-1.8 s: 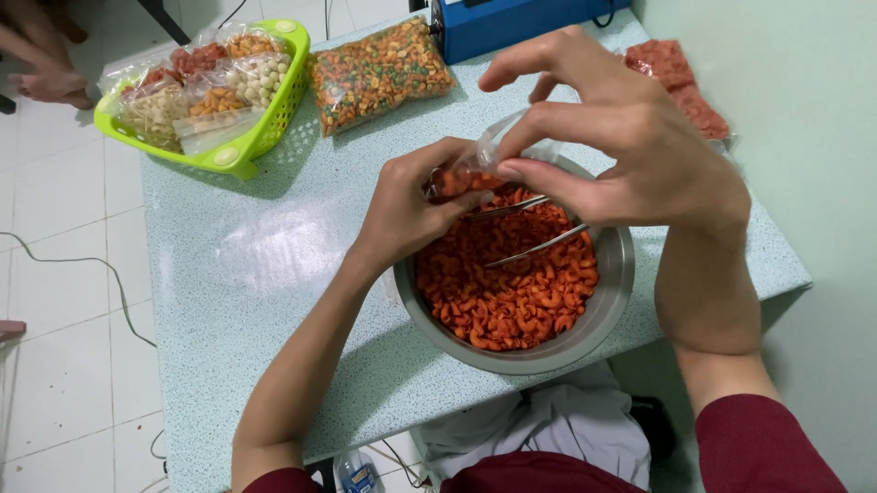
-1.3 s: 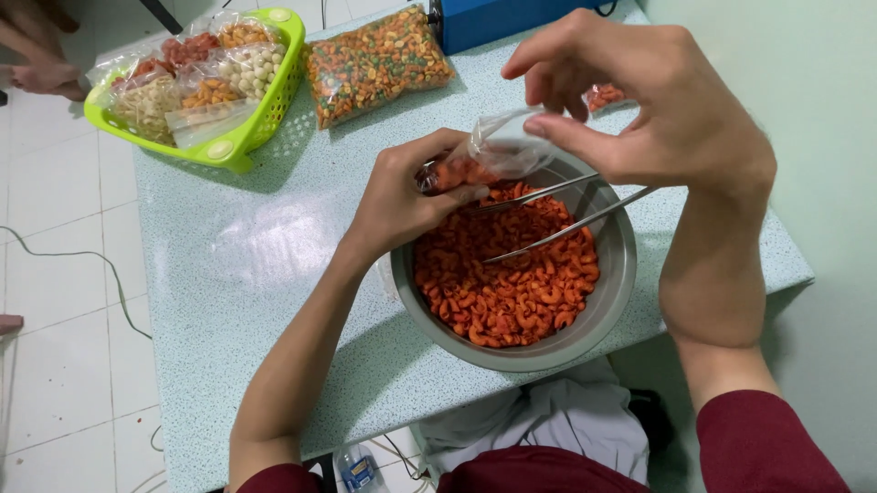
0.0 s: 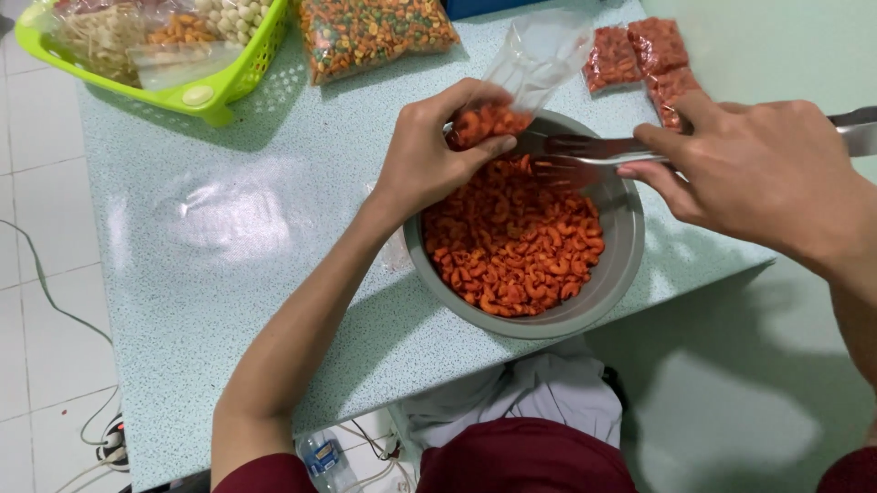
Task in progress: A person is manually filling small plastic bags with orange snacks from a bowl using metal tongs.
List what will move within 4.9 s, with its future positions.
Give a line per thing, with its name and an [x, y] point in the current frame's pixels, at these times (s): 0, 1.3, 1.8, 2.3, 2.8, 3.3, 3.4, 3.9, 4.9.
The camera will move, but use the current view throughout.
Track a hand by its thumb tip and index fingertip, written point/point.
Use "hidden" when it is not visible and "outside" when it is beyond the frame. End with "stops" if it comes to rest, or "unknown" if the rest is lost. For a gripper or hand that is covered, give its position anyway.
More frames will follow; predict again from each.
small clear plastic bag of orange snacks: [514, 85] [528, 102] [535, 120] [507, 86] [514, 94] [513, 94] [512, 93] [513, 93] [518, 97]
metal tongs: [692, 145] [767, 143] [794, 64] [748, 222] [678, 182] [602, 213] [615, 205] [584, 217] [682, 164]
left hand: [515, 143]/[509, 104] [522, 162]/[527, 126] [530, 179]/[539, 130] [516, 145]/[509, 106] [519, 146]/[513, 108] stops
right hand: [627, 173]/[659, 144] [737, 146]/[731, 120] [815, 100]/[776, 84] [677, 261]/[681, 201] [596, 214]/[621, 179] [540, 240]/[539, 207] [555, 231]/[557, 197] [531, 247]/[530, 207] [606, 189]/[612, 158]

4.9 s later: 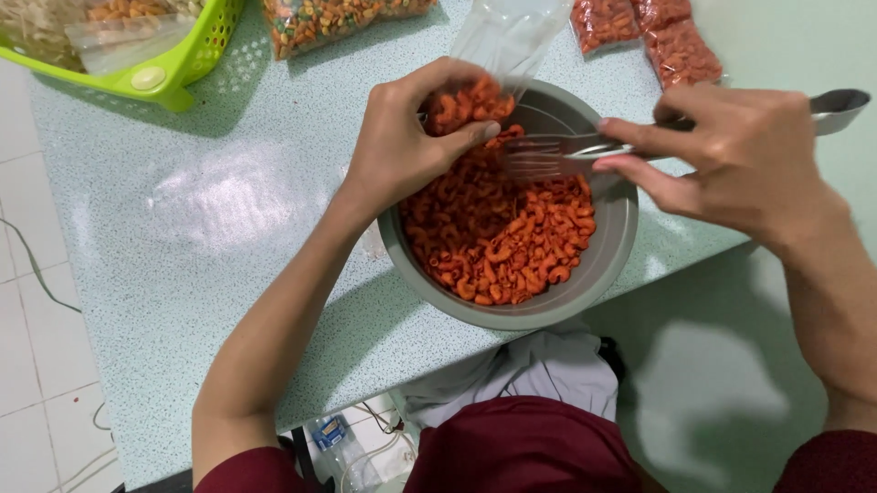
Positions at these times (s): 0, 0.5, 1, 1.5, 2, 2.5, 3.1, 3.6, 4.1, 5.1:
small clear plastic bag of orange snacks: [491, 68] [489, 63] [489, 64] [489, 66] [488, 71] [499, 74] [503, 88] [501, 89] [496, 78] [485, 72]
metal tongs: [674, 137] [623, 164] [616, 151] [631, 166] [638, 163] [697, 142] outside [765, 2] [705, 149] [734, 116]
left hand: [497, 126]/[489, 83] [494, 127]/[487, 87] [493, 128]/[486, 85] [494, 129]/[487, 83] [495, 130]/[489, 86] [499, 138]/[497, 90] [501, 149]/[503, 99] [496, 149]/[505, 95] [503, 147]/[499, 100] [498, 129]/[490, 90]
right hand: [593, 167]/[599, 132] [571, 201]/[566, 170] [567, 176]/[560, 141] [575, 196]/[570, 159] [573, 200]/[572, 157] [628, 165]/[633, 131] [807, 35]/[777, 38] [801, 51]/[738, 34] [637, 177]/[652, 121] [698, 129]/[689, 87]

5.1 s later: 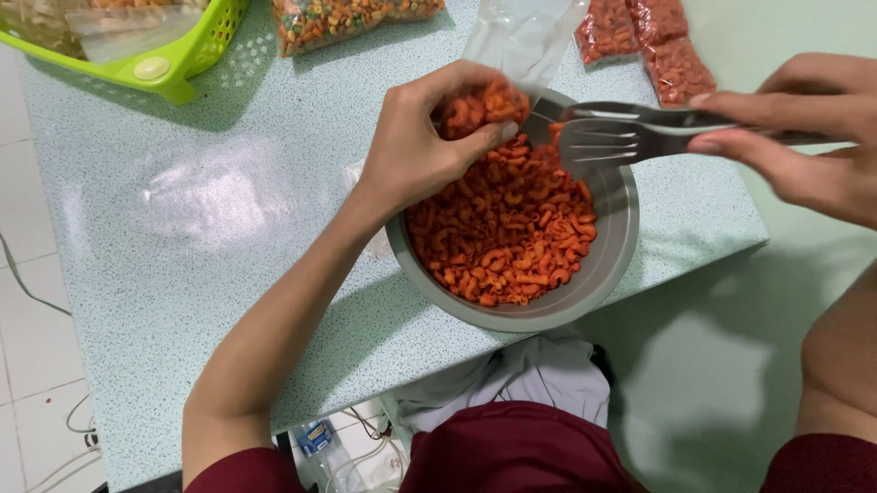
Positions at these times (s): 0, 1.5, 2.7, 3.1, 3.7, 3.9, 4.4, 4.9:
small clear plastic bag of orange snacks: [504, 71] [470, 61] [487, 67] [516, 91] [504, 72] [520, 77] [558, 93] [538, 134]
metal tongs: [740, 126] [752, 143] [752, 104] [747, 19] [694, 151] [627, 175] stops
left hand: [514, 128]/[508, 90] [503, 109]/[498, 64] [507, 127]/[504, 88] [512, 155]/[523, 117] [513, 132]/[502, 92] [536, 131]/[528, 93] [536, 204]/[526, 26] [536, 218]/[550, 54]
right hand: [704, 137]/[697, 97] [717, 172]/[721, 99] [724, 101]/[720, 70] [782, 81]/[765, 68] [635, 193]/[631, 133] [580, 219]/[573, 152] [569, 64]/[578, 64] [530, 109]/[549, 106]

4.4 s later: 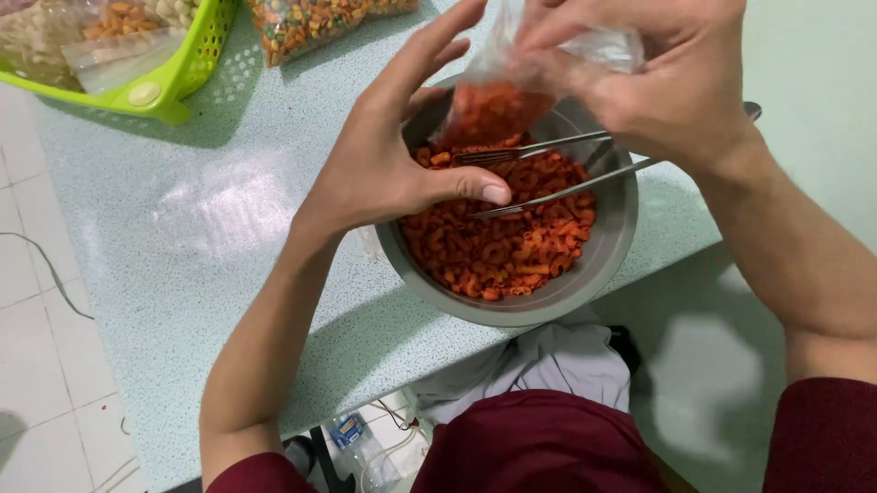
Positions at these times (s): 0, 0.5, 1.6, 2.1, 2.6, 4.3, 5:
small clear plastic bag of orange snacks: [514, 79] [496, 125] [497, 111] [461, 67] [466, 88] [471, 56] [447, 53]
metal tongs: [610, 153] [610, 153] [610, 153] [610, 153] [610, 153] [610, 153] [555, 111]
left hand: [504, 196]/[471, 14] [500, 212]/[494, 41] [520, 177]/[520, 102] [474, 108]/[457, 39] [437, 78]/[432, 94] [483, 122]/[470, 66] [475, 94]/[456, 21]
right hand: [520, 48]/[531, 47] [485, 100]/[503, 95] [498, 62]/[524, 53] [473, 66]/[487, 59] [450, 70]/[485, 78] [573, 154]/[579, 56] [505, 165]/[509, 125]

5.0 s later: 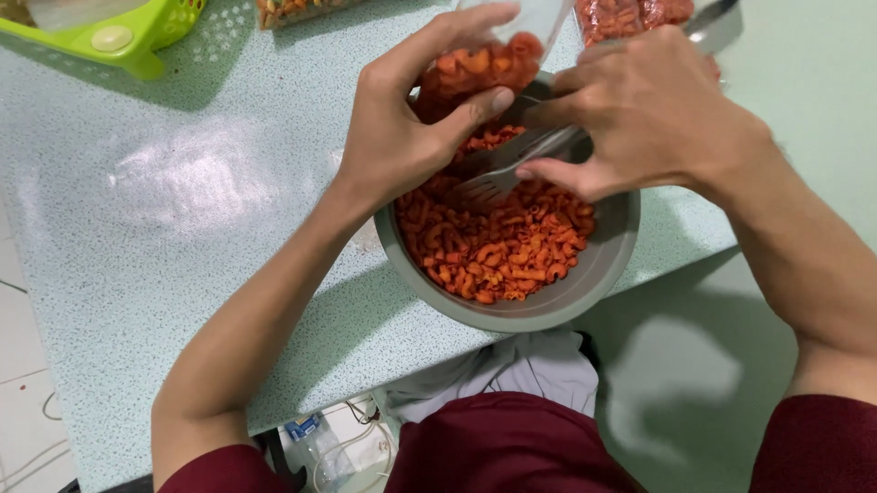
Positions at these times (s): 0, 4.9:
small clear plastic bag of orange snacks: [491, 44] [492, 86]
metal tongs: [582, 120] outside
left hand: [511, 92]/[509, 11] [486, 76]/[495, 84]
right hand: [522, 169]/[529, 128] outside

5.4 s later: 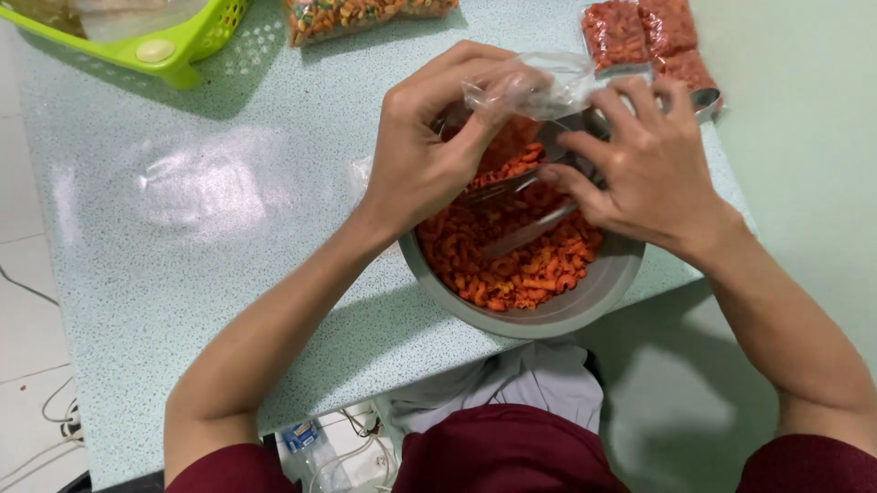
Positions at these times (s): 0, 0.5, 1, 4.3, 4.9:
small clear plastic bag of orange snacks: [513, 110] [517, 119] [518, 66] [502, 74] [512, 75]
metal tongs: [582, 171] [594, 165] [594, 165] [594, 165] [685, 164]
left hand: [523, 91]/[545, 77] [534, 156]/[519, 0] [546, 144]/[536, 84] [527, 119]/[512, 73] [537, 111]/[520, 68]
right hand: [542, 170]/[569, 134] [516, 92]/[523, 97] [546, 109]/[528, 61] [615, 227]/[637, 146] [630, 181]/[644, 140]

